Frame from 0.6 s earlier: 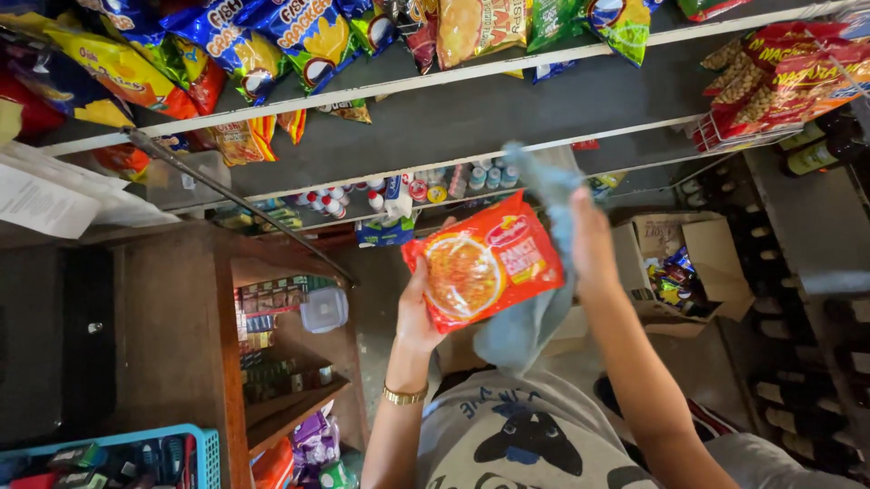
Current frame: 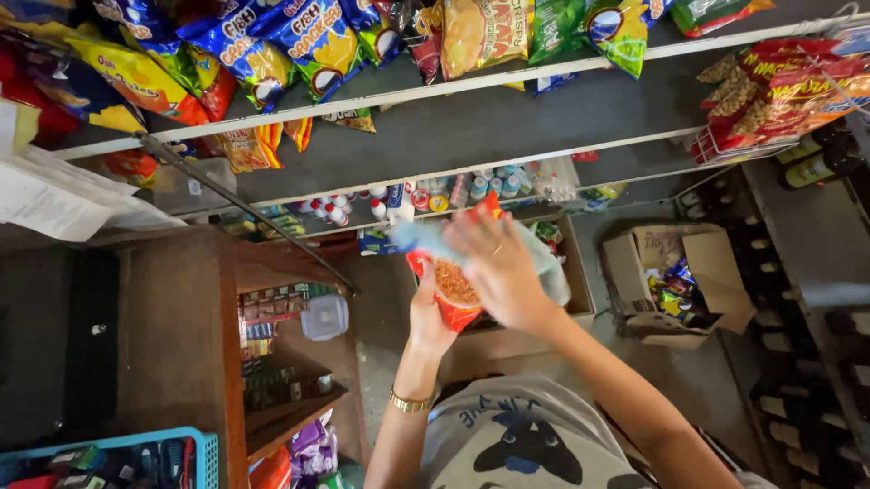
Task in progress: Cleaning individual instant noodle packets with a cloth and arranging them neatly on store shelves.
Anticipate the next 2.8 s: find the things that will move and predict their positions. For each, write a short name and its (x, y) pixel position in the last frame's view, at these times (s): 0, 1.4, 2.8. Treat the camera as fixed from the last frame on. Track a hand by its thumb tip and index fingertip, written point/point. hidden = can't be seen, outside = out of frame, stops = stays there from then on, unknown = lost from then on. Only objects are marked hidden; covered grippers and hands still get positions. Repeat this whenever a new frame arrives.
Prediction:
red instant noodle packet: (458, 276) (475, 270) (469, 234)
light blue cloth: (523, 251) (513, 208) (422, 272)
left hand: (430, 264)/(454, 243) (421, 247)/(463, 226) (422, 263)/(443, 245)
right hand: (467, 268)/(448, 229) (520, 213)/(513, 200) (461, 293)/(437, 255)

